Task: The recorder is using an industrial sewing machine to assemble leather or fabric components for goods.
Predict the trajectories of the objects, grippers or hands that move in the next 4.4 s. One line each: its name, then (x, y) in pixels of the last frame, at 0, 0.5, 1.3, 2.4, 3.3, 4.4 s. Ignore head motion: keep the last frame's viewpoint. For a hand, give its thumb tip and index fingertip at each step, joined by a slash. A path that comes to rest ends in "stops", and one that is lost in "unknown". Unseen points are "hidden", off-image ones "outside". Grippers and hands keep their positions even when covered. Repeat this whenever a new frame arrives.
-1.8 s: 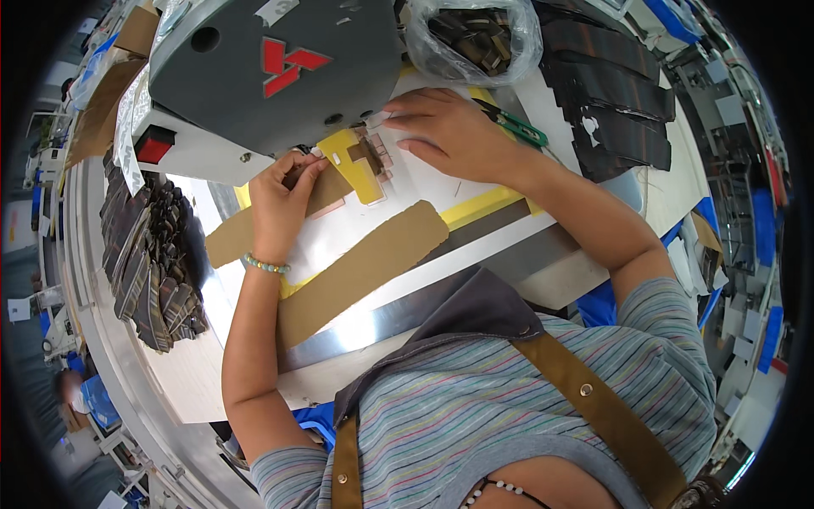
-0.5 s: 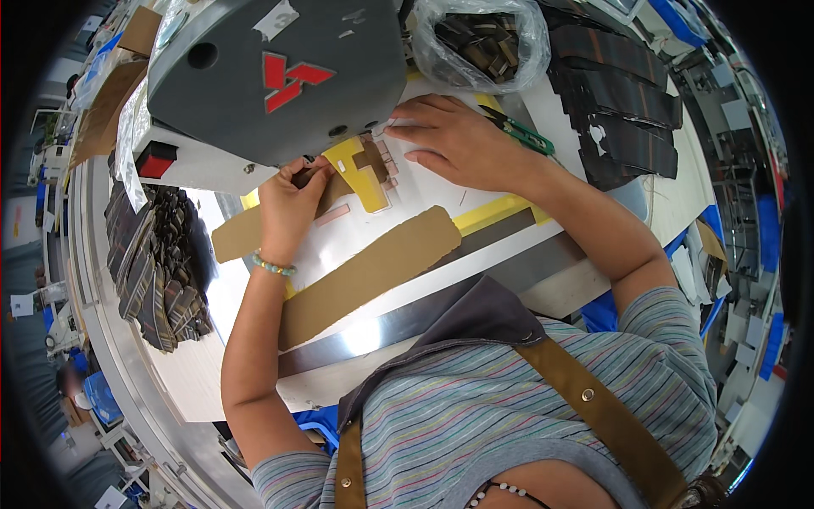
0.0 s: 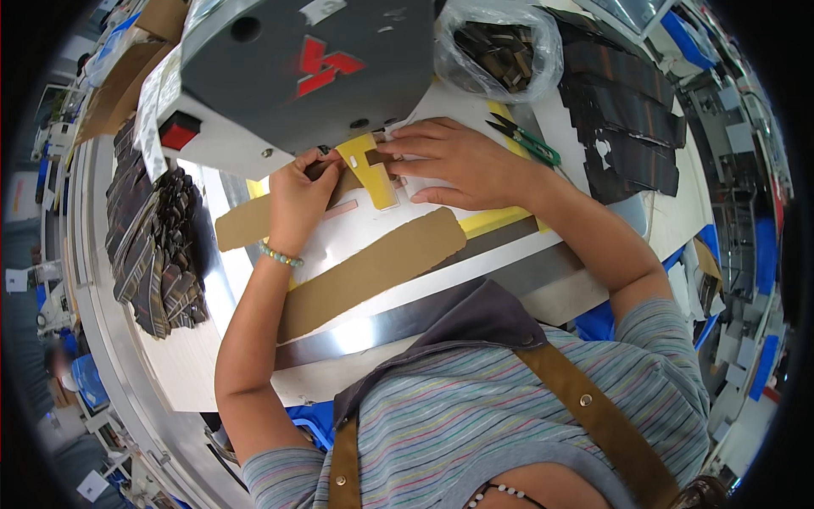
plaid fabric strip with zipper: hidden hidden hidden (341, 295) (347, 302) (292, 264)
left hand: (333, 164)/(335, 157) (314, 243)/(306, 201) (180, 226)/(165, 212) (375, 324)/(372, 299) (352, 296)/(344, 290) (293, 243)/(285, 248)
right hand: (418, 196)/(395, 173) (423, 195)/(404, 175) (435, 188)/(409, 168) (402, 289)/(401, 284) (415, 285)/(408, 263) (416, 208)/(396, 182)

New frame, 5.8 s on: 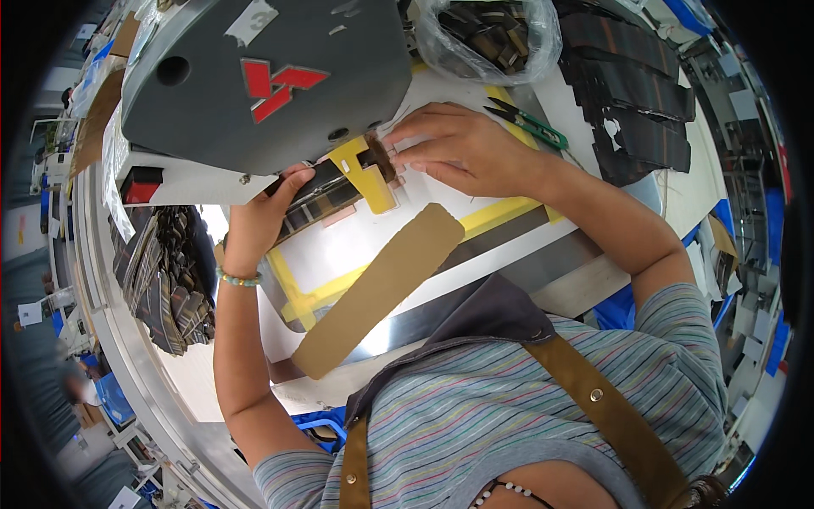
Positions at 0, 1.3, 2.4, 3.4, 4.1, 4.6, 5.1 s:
left hand: (302, 177)/(298, 172) (344, 228)/(334, 189) (348, 230)/(336, 187) (349, 232)/(336, 185) (349, 232)/(338, 185) (347, 230)/(338, 190) (350, 232)/(342, 190)
right hand: (423, 169)/(398, 165) (422, 190)/(399, 174) (422, 194)/(396, 176) (423, 196)/(397, 171) (422, 191)/(396, 169) (419, 190)/(398, 169) (423, 203)/(398, 179)

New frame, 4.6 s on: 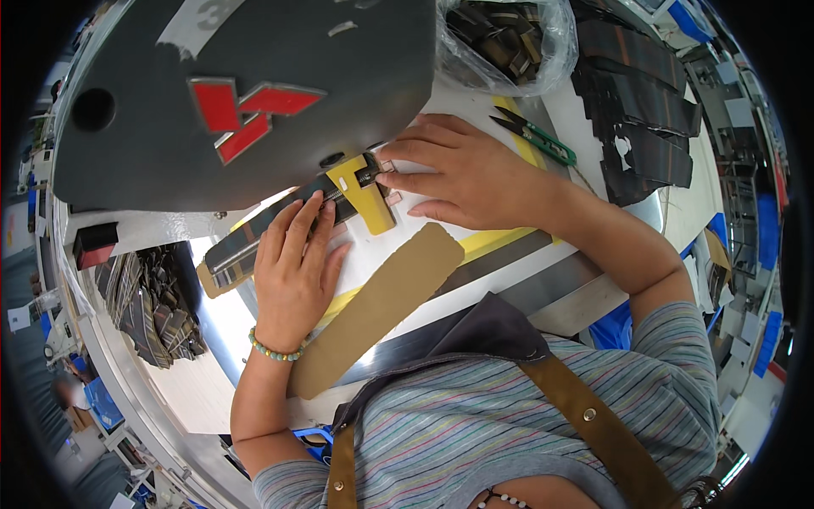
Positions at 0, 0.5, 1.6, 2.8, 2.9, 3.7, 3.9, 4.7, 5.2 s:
small brown fabric tab: hidden hidden (501, 11) (355, 172) (354, 173) (370, 170) (369, 170) (367, 173) (371, 165)
left hand: (335, 247)/(326, 205) (339, 250)/(330, 205) (336, 249)/(325, 206) (350, 232)/(338, 193) (352, 233)/(338, 193) (368, 235)/(363, 180) stops
right hand: (415, 206)/(392, 183) (419, 220)/(392, 193) (517, 25)/(512, 9) (400, 178)/(382, 168) (398, 179)/(381, 170) (410, 189)/(393, 173) (408, 197)/(384, 175) (412, 197)/(386, 170) (406, 182)/(395, 144)

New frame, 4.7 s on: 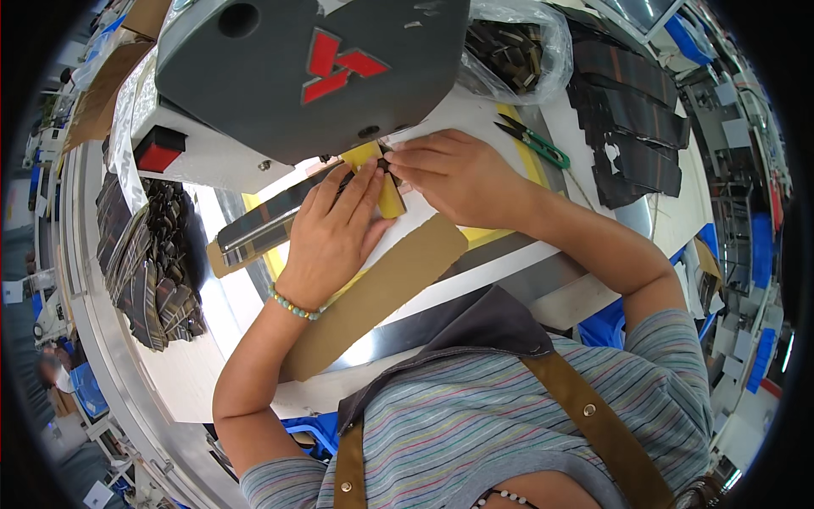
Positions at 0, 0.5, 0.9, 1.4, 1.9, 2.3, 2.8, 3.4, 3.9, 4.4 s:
plaid fabric strip with zipper: (295, 210) (296, 211) (297, 209) (294, 190) (292, 188) (294, 199) stops
dark striped fabric panel: hidden hidden hidden hidden hidden hidden (626, 150) (594, 135) (498, 182) (477, 139)
tan cardboard strip: (374, 294) (374, 294) (374, 294) (374, 294) (374, 294) (374, 294) (411, 288) (395, 281) stops
white sewing template with yellow guide: (394, 216) (393, 217) (394, 215) (391, 189) (389, 184) (390, 210) (401, 208) stops
left hand: (382, 222)/(377, 173) (379, 224)/(377, 173) (377, 223)/(374, 172) (379, 196)/(374, 146) (375, 192)/(366, 146) (371, 214)/(365, 168) (412, 284)/(426, 237) (464, 238)/(474, 207) (420, 218)/(428, 213) (397, 211)/(402, 169)
right hand: (421, 190)/(399, 164) (416, 176)/(408, 142) (415, 175)/(409, 142) (415, 151)/(410, 125) (414, 147)/(406, 120) (434, 193)/(420, 162) (607, 109)/(619, 106) (546, 159)/(552, 157) (441, 194)/(437, 183) (410, 140)/(416, 124)

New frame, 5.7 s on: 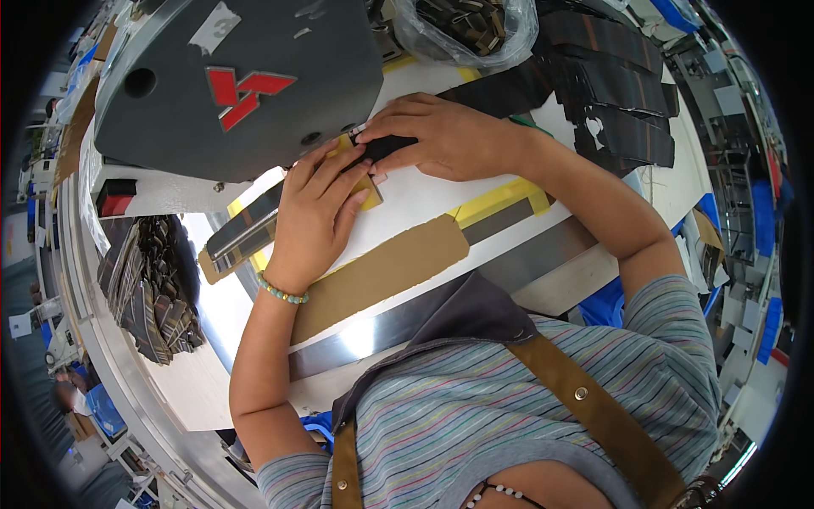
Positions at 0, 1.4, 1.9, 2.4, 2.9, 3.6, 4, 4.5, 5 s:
plaid fabric strip with zipper: (280, 207) (268, 194) (264, 184) (263, 186) (275, 206) stops
dark striped fabric panel: (458, 108) (454, 94) (450, 80) (449, 78) (457, 107) stops
white sewing template with yellow guide: (374, 206) (362, 191) (349, 168) (348, 168) (370, 202) stops
left hand: (356, 193)/(363, 165) (325, 188)/(335, 151) (297, 167)/(297, 150) (302, 138)/(294, 131) (351, 161)/(338, 172) (357, 192)/(357, 159) (361, 194)/(356, 160) (326, 189)/(315, 155) (351, 211)/(341, 162)
right hand: (414, 159)/(379, 170) (408, 143)/(371, 149) (396, 123)/(372, 118) (393, 143)/(369, 139) (405, 159)/(376, 141) (414, 165)/(382, 165) (414, 164)/(375, 156) stops

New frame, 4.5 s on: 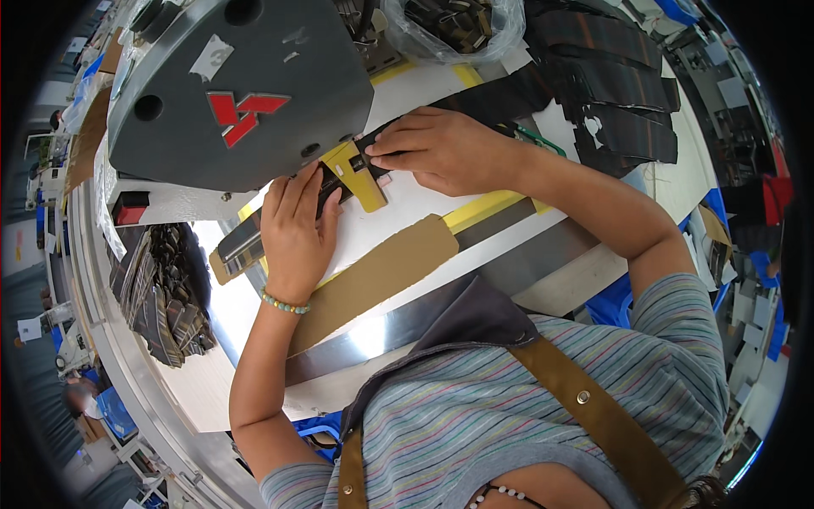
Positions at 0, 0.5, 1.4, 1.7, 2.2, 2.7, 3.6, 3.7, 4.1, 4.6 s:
plaid fabric strip with zipper: (285, 214) (286, 213) (283, 210) (279, 203) (274, 191) (267, 198) (266, 213) stops
dark striped fabric panel: (455, 112) (456, 111) (453, 109) (452, 101) (452, 80) (444, 84) (442, 97) (445, 98) (441, 95) (455, 98)
white sewing template with yellow guide: (376, 209) (376, 209) (375, 205) (370, 195) (357, 173) (356, 176) (357, 196) stops
left hand: (332, 195)/(320, 163) (356, 216)/(345, 169) (358, 219)/(344, 166) (357, 208)/(339, 158) (347, 186)/(326, 151) (348, 187)/(328, 146) (345, 208)/(333, 164) (354, 241)/(344, 208) outside outside
right hand: (417, 167)/(380, 161) (414, 170)/(379, 161) (411, 171)/(378, 160) (402, 161)/(372, 152) (393, 127)/(380, 123) (387, 155)/(363, 148) (388, 158)/(373, 146) (390, 156)/(374, 145) (390, 145)/(370, 139) (401, 143)/(375, 139)

